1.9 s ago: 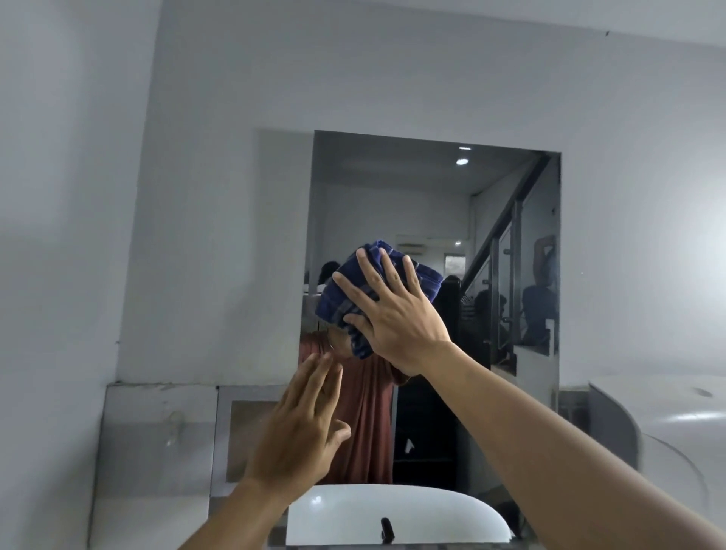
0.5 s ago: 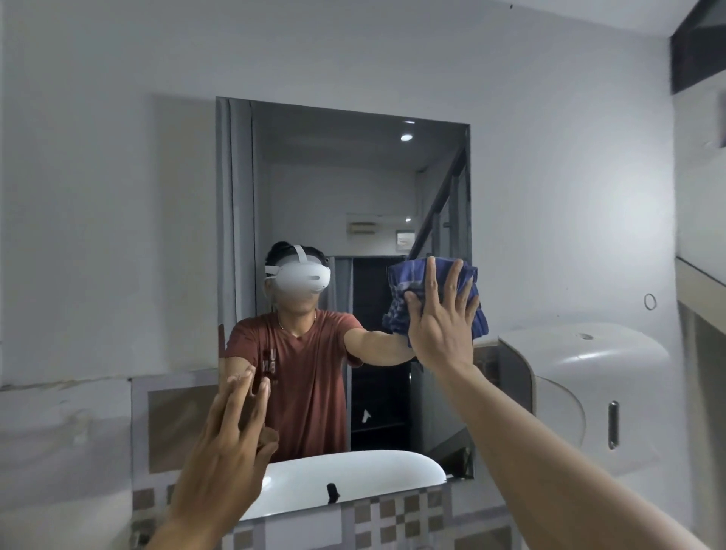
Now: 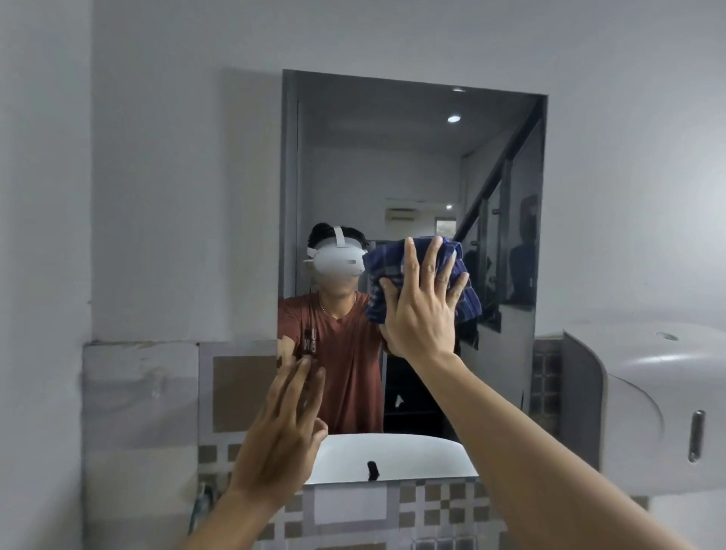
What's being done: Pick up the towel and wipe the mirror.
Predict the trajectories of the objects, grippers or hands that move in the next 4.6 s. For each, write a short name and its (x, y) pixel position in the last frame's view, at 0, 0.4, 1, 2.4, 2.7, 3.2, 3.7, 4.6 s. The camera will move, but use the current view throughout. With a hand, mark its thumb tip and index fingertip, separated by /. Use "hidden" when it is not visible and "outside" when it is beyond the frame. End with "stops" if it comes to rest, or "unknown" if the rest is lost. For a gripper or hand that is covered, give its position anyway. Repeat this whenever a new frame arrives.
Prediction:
dark blue plaid towel: (420, 281) (341, 268) (357, 324) (497, 347) (480, 376) (404, 369) (319, 402) (462, 401)
left hand: (322, 436)/(315, 370) (318, 454)/(308, 392) (317, 457)/(306, 389) (326, 342)/(321, 293) (310, 325)/(316, 272) (313, 309)/(316, 262) (313, 309)/(317, 263) (320, 370)/(327, 311)
right hand: (387, 279)/(413, 242) (309, 276)/(317, 234) (335, 350)/(324, 308) (481, 341)/(503, 311) (464, 371)/(488, 342) (374, 376)/(395, 338) (296, 434)/(279, 394) (439, 413)/(453, 368)

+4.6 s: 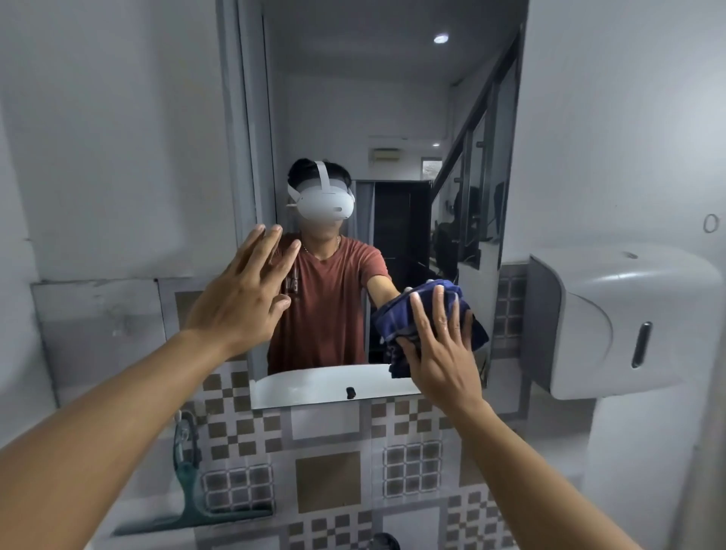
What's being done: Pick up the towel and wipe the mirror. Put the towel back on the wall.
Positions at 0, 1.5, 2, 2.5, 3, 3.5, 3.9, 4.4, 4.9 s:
dark blue plaid towel: (429, 324) (294, 375) (272, 444) (252, 444) (166, 415) (96, 333) (93, 320) (90, 331) (99, 335)
left hand: (287, 300)/(289, 241) (271, 288)/(281, 244) (265, 303)/(275, 268) (249, 403)/(256, 411) (164, 361)/(131, 392) (68, 293)/(58, 284) (62, 277)/(69, 273) (59, 290)/(86, 277) (74, 301)/(94, 291)
right hand: (406, 336)/(420, 294) (274, 413)/(250, 378) (275, 430)/(263, 414) (283, 410)/(263, 382) (210, 380)/(209, 332) (154, 304)/(122, 276) (125, 297)/(113, 272) (98, 315)/(114, 306) (110, 320)/(106, 300)

